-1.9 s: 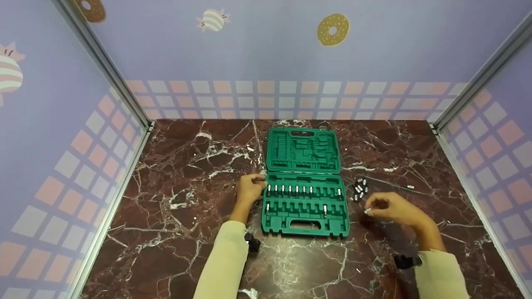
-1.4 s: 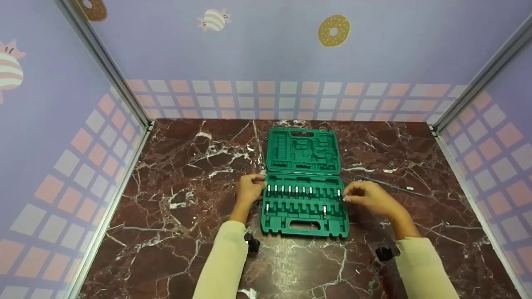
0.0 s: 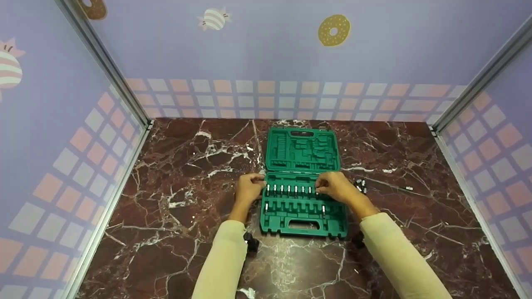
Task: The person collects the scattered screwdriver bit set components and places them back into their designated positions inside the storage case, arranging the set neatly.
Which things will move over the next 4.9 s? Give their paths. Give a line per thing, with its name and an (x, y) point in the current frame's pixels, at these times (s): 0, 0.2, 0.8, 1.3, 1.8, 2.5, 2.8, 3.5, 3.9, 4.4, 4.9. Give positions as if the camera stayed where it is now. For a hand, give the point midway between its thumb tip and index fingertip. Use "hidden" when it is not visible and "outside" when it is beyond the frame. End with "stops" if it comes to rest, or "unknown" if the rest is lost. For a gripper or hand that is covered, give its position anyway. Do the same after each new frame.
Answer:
right hand: (312, 186) (313, 185) (312, 183) (314, 183) (332, 176) (372, 173) (387, 174) (405, 181) (403, 183) stops

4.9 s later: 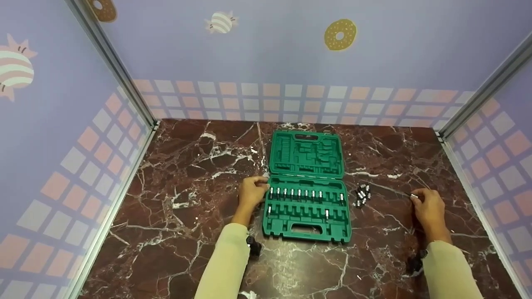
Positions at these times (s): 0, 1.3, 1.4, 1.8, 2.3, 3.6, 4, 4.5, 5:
silver and black socket bit: (413, 196) (402, 194) (399, 193) (380, 190) (349, 192) (327, 195) stops
right hand: (409, 192) (396, 189) (392, 188) (374, 185) (345, 187) (322, 189) stops

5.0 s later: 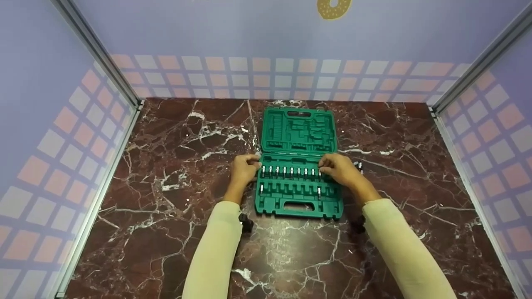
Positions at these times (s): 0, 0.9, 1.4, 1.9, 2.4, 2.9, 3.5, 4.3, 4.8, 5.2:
silver and black socket bit: hidden hidden hidden hidden (363, 174) (363, 175) (365, 175) (360, 172) (344, 172) (332, 173)
right hand: (316, 165) (352, 157) (359, 166) (359, 171) (360, 171) (359, 172) (362, 172) (355, 169) (340, 168) (328, 169)

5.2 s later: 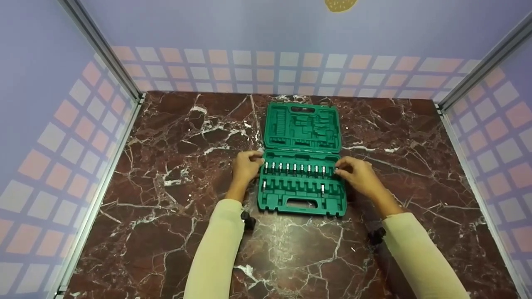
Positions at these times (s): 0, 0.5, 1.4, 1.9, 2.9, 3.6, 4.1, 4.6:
right hand: (332, 166) (327, 166) (326, 162) (327, 163) (360, 154) (368, 157) (366, 160) (365, 162)

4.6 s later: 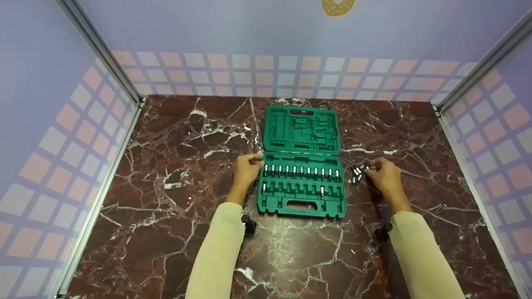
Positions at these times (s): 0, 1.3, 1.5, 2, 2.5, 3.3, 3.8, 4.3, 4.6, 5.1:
silver and black socket bit: (367, 168) (363, 165) (356, 164) (337, 170) (307, 177) (275, 184) (271, 186) stops
right hand: (365, 164) (360, 160) (353, 159) (332, 164) (304, 172) (271, 180) stops

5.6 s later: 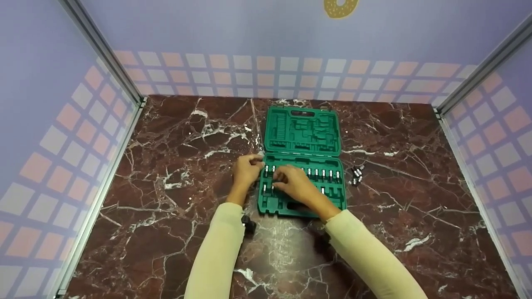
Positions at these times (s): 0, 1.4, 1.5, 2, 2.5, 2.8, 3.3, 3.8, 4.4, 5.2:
silver and black socket bit: hidden hidden hidden (361, 168) (361, 168) (361, 168) (361, 168) (363, 167) (362, 166) (331, 170)
right hand: (271, 179) (346, 157) (348, 156) (358, 158) (359, 161) (356, 162) (357, 165) (359, 163) (358, 159) (327, 166)

